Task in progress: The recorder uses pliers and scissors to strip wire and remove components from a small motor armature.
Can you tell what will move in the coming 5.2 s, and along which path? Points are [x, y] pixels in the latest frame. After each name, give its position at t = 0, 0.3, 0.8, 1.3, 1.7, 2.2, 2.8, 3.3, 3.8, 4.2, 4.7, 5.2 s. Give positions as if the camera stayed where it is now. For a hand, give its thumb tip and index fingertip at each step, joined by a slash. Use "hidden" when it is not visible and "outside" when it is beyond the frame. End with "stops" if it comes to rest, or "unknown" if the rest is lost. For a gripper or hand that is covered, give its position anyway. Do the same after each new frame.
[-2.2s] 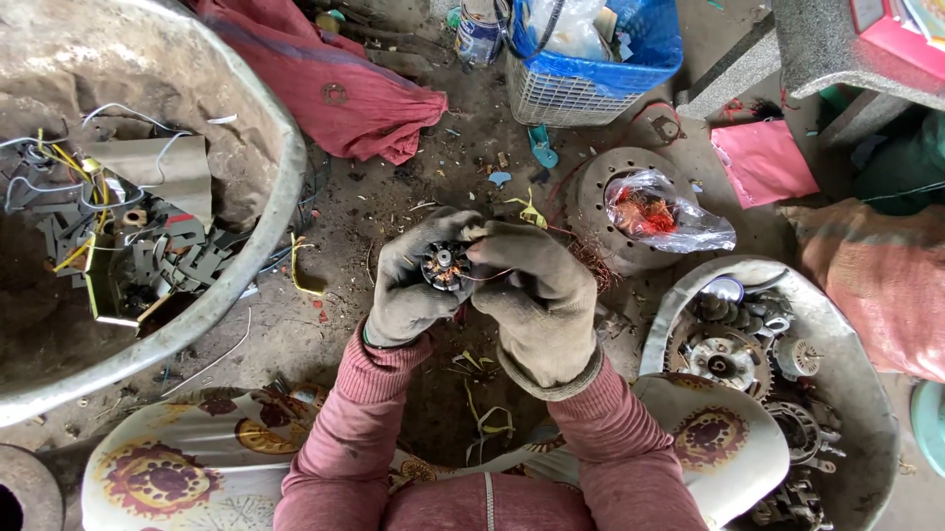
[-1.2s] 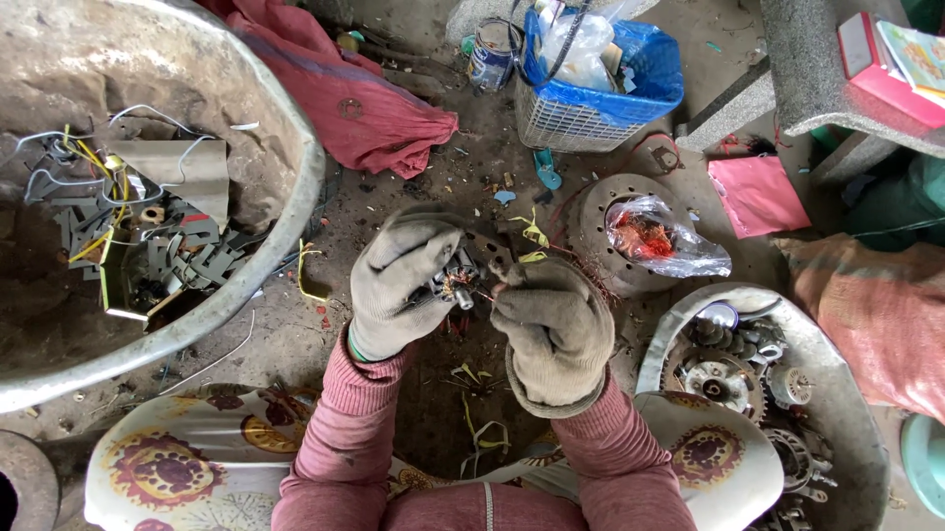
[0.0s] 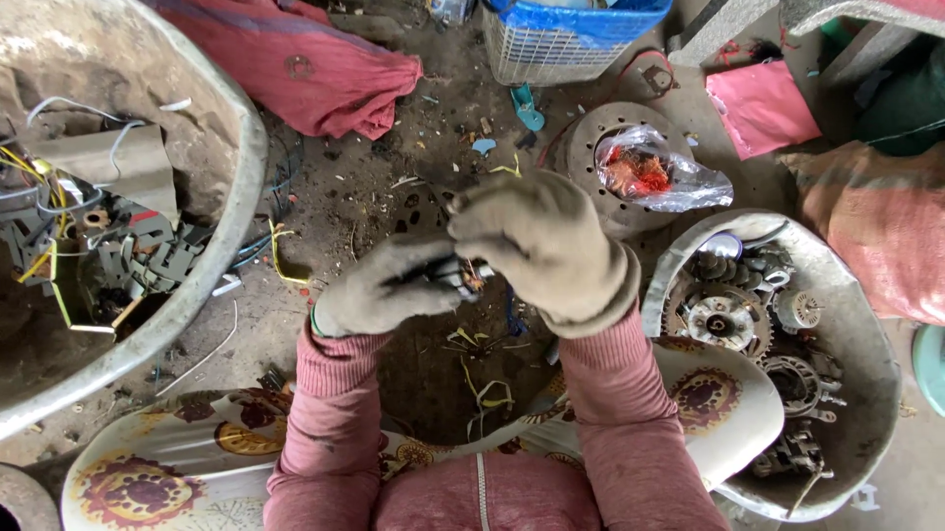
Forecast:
small motor armature with copper windings: [459, 274] [355, 178] [343, 188] [330, 177] [335, 196] [359, 204] [366, 204] [357, 192] [366, 182] [366, 183] [376, 200] [376, 209]
large black-handled scissors: hidden hidden hidden hidden [478, 174] [499, 305] [509, 303] [487, 309] [496, 297] [517, 292] [516, 301] [509, 303]
left hand: [450, 296]/[467, 263] [379, 227]/[380, 172] [350, 201]/[355, 131] [317, 191]/[343, 119] [388, 207]/[346, 142] [410, 208]/[372, 170] [410, 209]/[376, 168] [382, 175]/[350, 152] [399, 173]/[361, 143] [408, 169]/[375, 142] [424, 188]/[382, 146] [411, 184]/[371, 151]
right hand: [467, 238]/[470, 226] [490, 191]/[506, 174] [486, 263]/[496, 223] [513, 214]/[505, 204] [531, 182]/[468, 224] [557, 349]/[494, 321] [571, 340]/[515, 297] [491, 341]/[477, 313] [486, 334]/[479, 311] [515, 330]/[494, 288] [529, 337]/[503, 299] [540, 325]/[500, 323]

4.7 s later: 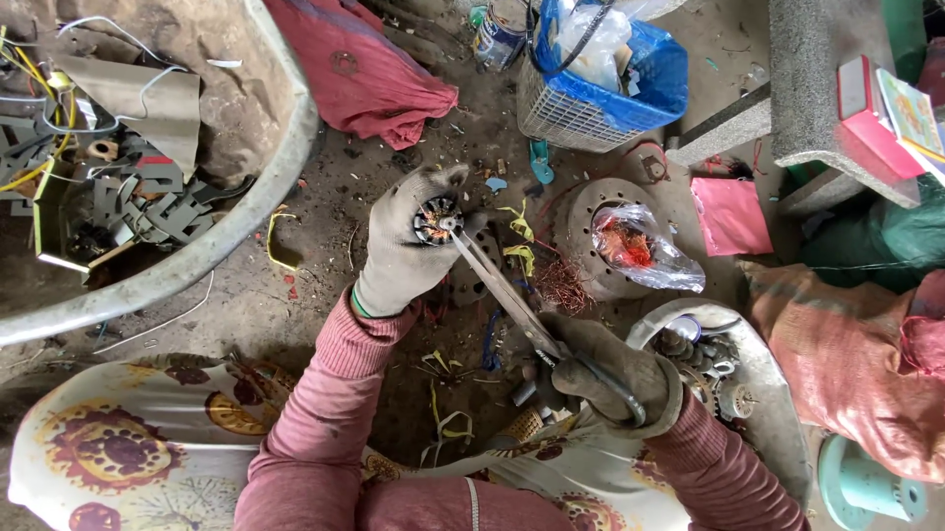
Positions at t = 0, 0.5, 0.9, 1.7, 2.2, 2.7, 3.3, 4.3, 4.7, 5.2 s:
small motor armature with copper windings: [437, 221] [439, 230] [431, 225] [447, 232] [448, 230] [443, 226] [452, 222] [445, 218] [451, 205] [452, 216]
large black-handled scissors: [543, 342] [537, 343] [528, 344] [549, 365] [544, 346] [533, 341] [534, 336] [543, 337] [523, 316] [490, 281]
left hand: [481, 222]/[460, 176] [473, 215]/[454, 178] [463, 222]/[449, 196] [488, 214]/[458, 190] [491, 235]/[467, 201] [457, 231]/[457, 195] [468, 230]/[471, 194] [481, 217]/[442, 174] [475, 215]/[429, 162] [472, 215]/[441, 159]
right hand: [563, 377]/[521, 338] [570, 369]/[519, 360] [558, 358]/[515, 371] [560, 404]/[515, 361] [557, 385]/[522, 352] [549, 357]/[518, 366] [510, 351]/[526, 329] [533, 363]/[523, 323] [498, 280]/[499, 269] [510, 208]/[517, 177]

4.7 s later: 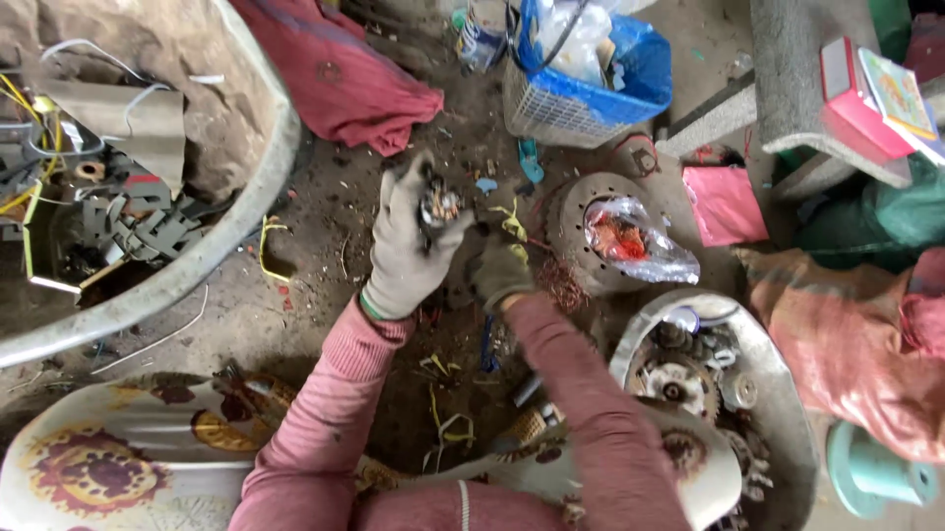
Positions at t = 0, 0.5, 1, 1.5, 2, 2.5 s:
small motor armature with copper windings: [439, 205] [440, 216] [452, 229] [444, 217] [431, 206] [426, 220]
large black-handled scissors: [514, 312] [478, 279] stops
left hand: [464, 213]/[413, 163] [461, 214]/[425, 160] [442, 227]/[443, 176] [452, 231]/[438, 175] [432, 220]/[426, 173] [378, 184]/[428, 165]
right hand: [496, 277]/[497, 265] [498, 205]/[503, 173] [467, 242]/[472, 221] [492, 234]/[492, 217] [449, 244]/[461, 233] [495, 232]/[493, 231]

